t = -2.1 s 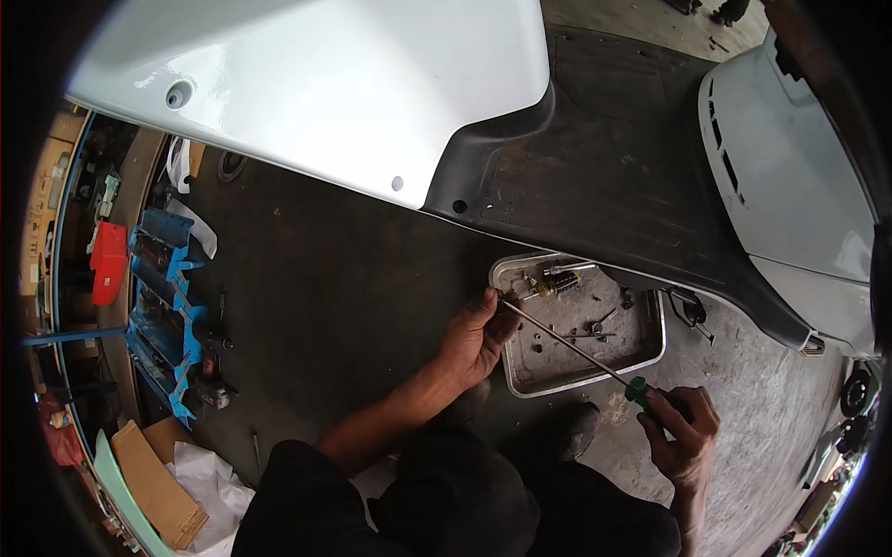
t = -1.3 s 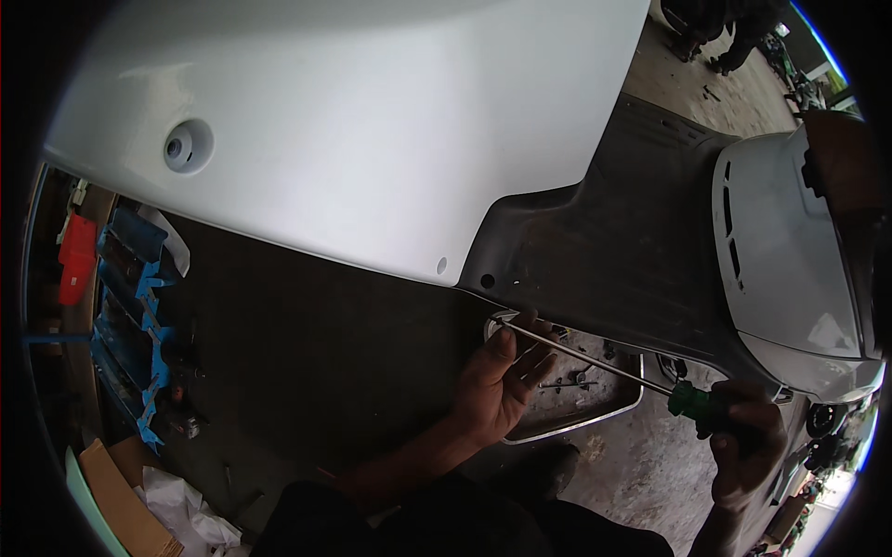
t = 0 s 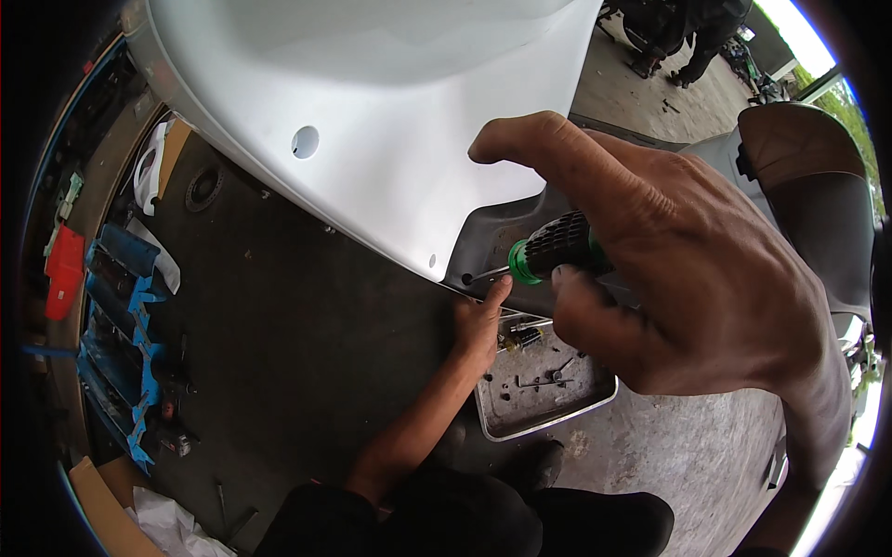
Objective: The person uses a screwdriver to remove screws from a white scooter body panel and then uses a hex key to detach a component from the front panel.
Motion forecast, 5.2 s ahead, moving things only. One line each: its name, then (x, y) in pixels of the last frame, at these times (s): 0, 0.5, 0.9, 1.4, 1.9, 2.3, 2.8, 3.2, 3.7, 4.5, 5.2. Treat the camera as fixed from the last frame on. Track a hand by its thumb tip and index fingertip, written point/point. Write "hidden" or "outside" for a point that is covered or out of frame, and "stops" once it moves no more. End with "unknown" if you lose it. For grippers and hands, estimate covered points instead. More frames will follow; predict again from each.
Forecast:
long green-handled screwdriver: (524, 260) (510, 240) (513, 254) (525, 248) (518, 256) (505, 252) (522, 242) (530, 246) (527, 253) (700, 379) (613, 457)
small metal screw: (468, 278) (473, 290) (453, 288) (435, 283) (436, 282) (419, 286) (437, 285) (437, 284) (434, 282) hidden hidden
left hand: (511, 286)/(490, 263) (488, 281)/(445, 241) (480, 288)/(438, 241) (495, 301)/(440, 249) (498, 302)/(444, 249) (494, 298)/(442, 248) (494, 296)/(442, 248) (497, 302)/(447, 252) (518, 297)/(469, 255) (501, 357)/(496, 360) (522, 385)/(519, 377)
right hand: (510, 267)/(494, 146) (516, 225)/(487, 157) (521, 254)/(517, 185) (574, 232)/(581, 188) (595, 251)/(571, 197) (563, 245)/(517, 178) (592, 238)/(581, 197) (563, 217)/(590, 192) (543, 251)/(564, 198) (709, 406)/(723, 352) (626, 472)/(629, 458)

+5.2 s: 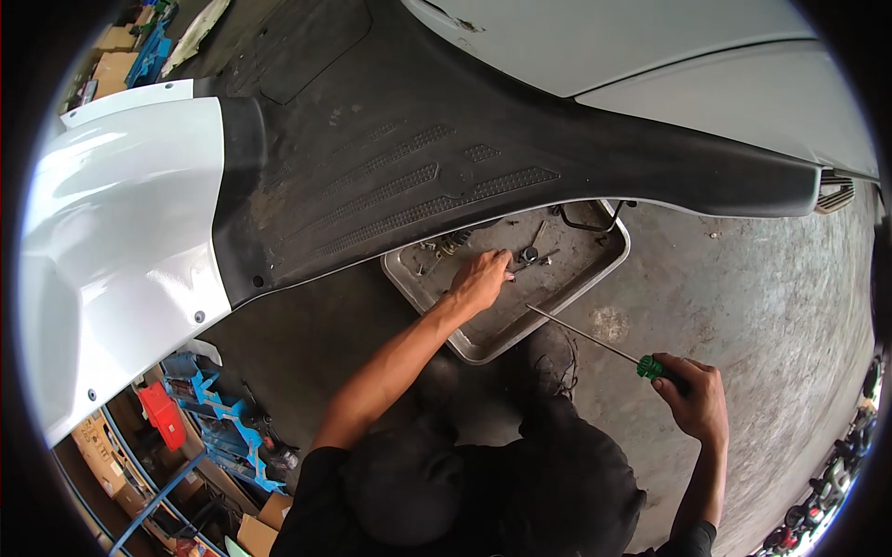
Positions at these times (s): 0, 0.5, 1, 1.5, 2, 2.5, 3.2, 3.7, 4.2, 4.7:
long green-handled screwdriver: (633, 361) (554, 317) (477, 316) (405, 327) (320, 282) (296, 280) (286, 286) (289, 281) (268, 277) (290, 256)
small metal screw: hidden (412, 264) (347, 286) (261, 321) (191, 320) (182, 327) (180, 336) (186, 332) (174, 341) (188, 327)
left hand: (511, 275)/(504, 267) (411, 268)/(419, 261) (341, 282)/(348, 274) (264, 317)/(267, 304) (217, 319)/(206, 300) (223, 319)/(211, 301) (228, 314)/(226, 289) (232, 311)/(245, 288) (163, 302)/(146, 298) (166, 298)/(152, 294)
right hand: (654, 383)/(660, 356) (582, 343)/(585, 315) (513, 336)/(507, 308) (468, 337)/(427, 327) (404, 295)/(350, 262) (379, 280)/(316, 265) (349, 282)/(329, 224) (329, 277)/(333, 215) (318, 273)/(310, 204) (340, 229)/(333, 142)

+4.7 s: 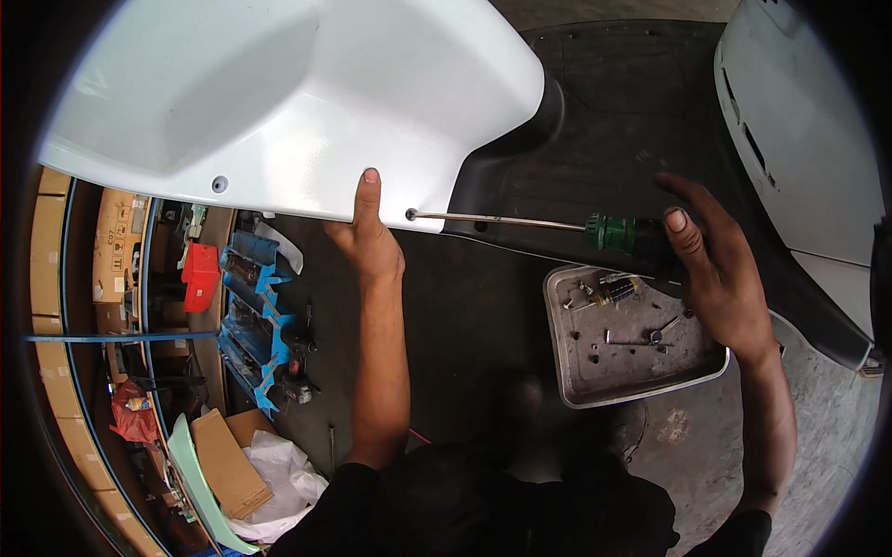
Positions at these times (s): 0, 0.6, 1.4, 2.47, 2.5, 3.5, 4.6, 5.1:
left hand: (372, 172)/(348, 158) (373, 172)/(347, 157) (373, 172)/(344, 157) (294, 157)/(287, 153) (295, 157)/(287, 152) (297, 157)/(283, 152) (301, 158)/(288, 154) (309, 194)/(302, 182)
right hand: (653, 240)/(669, 180) (655, 205)/(645, 199) (653, 228)/(647, 200) (635, 234)/(621, 200) (637, 230)/(624, 199) (627, 253)/(634, 199) (626, 252)/(605, 206) (646, 286)/(630, 227)

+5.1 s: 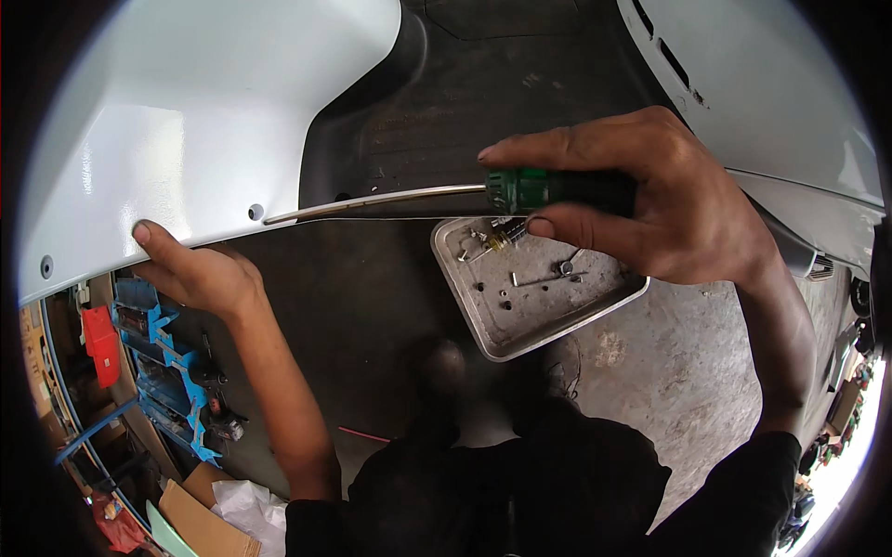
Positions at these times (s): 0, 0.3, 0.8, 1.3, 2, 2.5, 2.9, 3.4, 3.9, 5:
long green-handled screwdriver: (484, 188) (700, 172) (698, 200) (535, 321) (495, 324) (446, 218) (321, 163) (209, 163) (64, 170) hidden
small metal screw: hidden hidden hidden (330, 278) (277, 286) (131, 238) (93, 234) (42, 277) hidden hidden
left hand: (142, 229)/(140, 214) (507, 296)/(511, 276) (553, 248)/(560, 231) (282, 272)/(295, 264) (254, 298)/(257, 289) (107, 275)/(110, 235) (84, 267)/(78, 205) (85, 260)/(88, 199) (63, 234)/(81, 174) (73, 201)/(100, 114)
right hand: (565, 233)/(532, 164) (708, 227)/(721, 171) (711, 263)/(725, 202) (576, 354)/(568, 308) (543, 358)/(531, 306) (570, 290)/(584, 187) (491, 239)/(472, 108) (416, 257)/(360, 70) unknown

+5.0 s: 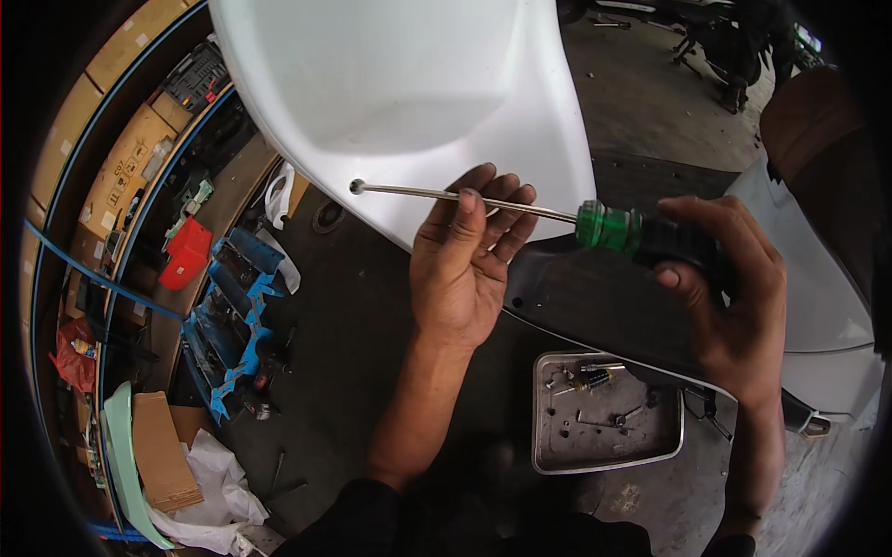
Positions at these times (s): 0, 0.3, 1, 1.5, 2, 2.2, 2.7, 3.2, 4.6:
long green-handled screwdriver: (574, 220) (556, 209) (574, 215) (556, 223) (571, 233) (558, 241) (629, 357) (649, 356) hidden
small metal screw: hidden hidden hidden (582, 400) (526, 382) (505, 347) (433, 262) (459, 256) hidden
left hand: (459, 196)/(482, 166) (560, 376)/(571, 372) (597, 431)/(597, 427) (579, 401)/(584, 390) (518, 380)/(523, 372) (495, 350)/(504, 346) (412, 256)/(431, 256) (429, 247)/(452, 249) unknown
right hand: (698, 224)/(666, 199) (644, 224)/(625, 220) (621, 253)/(611, 227) (617, 252)/(607, 221) (594, 230)/(582, 221) (592, 269)/(581, 214) (654, 396)/(660, 351) (673, 393)/(679, 360) unknown

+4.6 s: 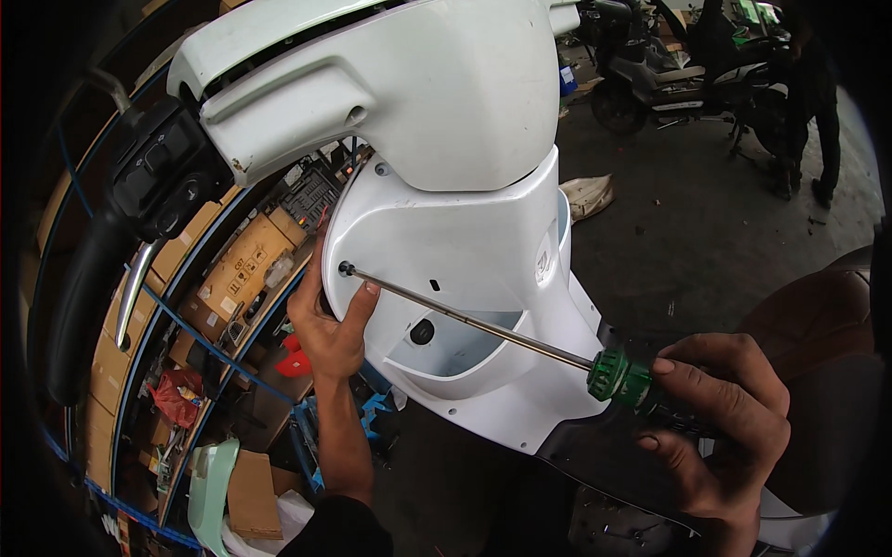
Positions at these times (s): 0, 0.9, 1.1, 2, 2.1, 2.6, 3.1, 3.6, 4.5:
long green-handled screwdriver: (585, 365) (580, 303) (587, 283) (554, 266) (579, 261) (593, 284) (610, 299) (613, 301) (627, 299)
small metal screw: (346, 269) (316, 278) (327, 274) (302, 287) (324, 277) (336, 274) (352, 265) (362, 264) (379, 259)
left hand: (373, 284)/(334, 230) (388, 275)/(346, 215) (391, 278)/(348, 215) (382, 283)/(366, 177) (380, 282)/(366, 178) (381, 280)/(365, 176) (379, 279)/(363, 176) (390, 270)/(354, 189) (399, 303)/(353, 263)
right hand: (622, 454)/(665, 363) (761, 277)/(756, 219) (737, 276)/(758, 185) (752, 287)/(766, 107) (743, 245)/(755, 126) (778, 276)/(784, 216) (719, 286)/(762, 159) (705, 407)/(749, 270) (703, 361)/(694, 285)

